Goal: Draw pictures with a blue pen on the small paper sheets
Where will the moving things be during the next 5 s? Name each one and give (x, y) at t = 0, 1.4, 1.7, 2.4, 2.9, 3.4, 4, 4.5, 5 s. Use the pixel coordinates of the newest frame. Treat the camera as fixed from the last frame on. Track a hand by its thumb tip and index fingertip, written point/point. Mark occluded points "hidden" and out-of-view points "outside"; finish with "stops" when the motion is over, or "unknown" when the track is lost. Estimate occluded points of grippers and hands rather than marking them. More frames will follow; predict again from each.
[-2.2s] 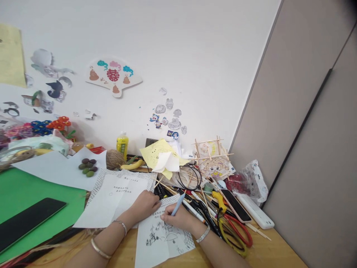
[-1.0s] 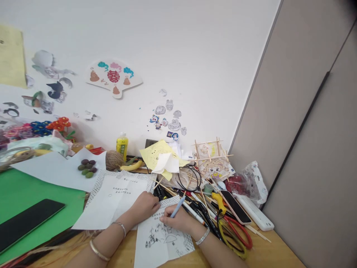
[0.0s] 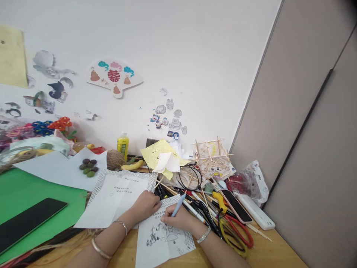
light blue pen: (178, 205) (179, 212) (179, 211) (179, 210) (179, 212) stops
right hand: (162, 221)/(168, 224) (162, 219)/(164, 220) (161, 219)/(164, 220) (161, 219)/(164, 221) (161, 219)/(164, 221) (162, 218)/(164, 221) (162, 218)/(165, 221) (163, 218)/(166, 222) (162, 220)/(163, 219)

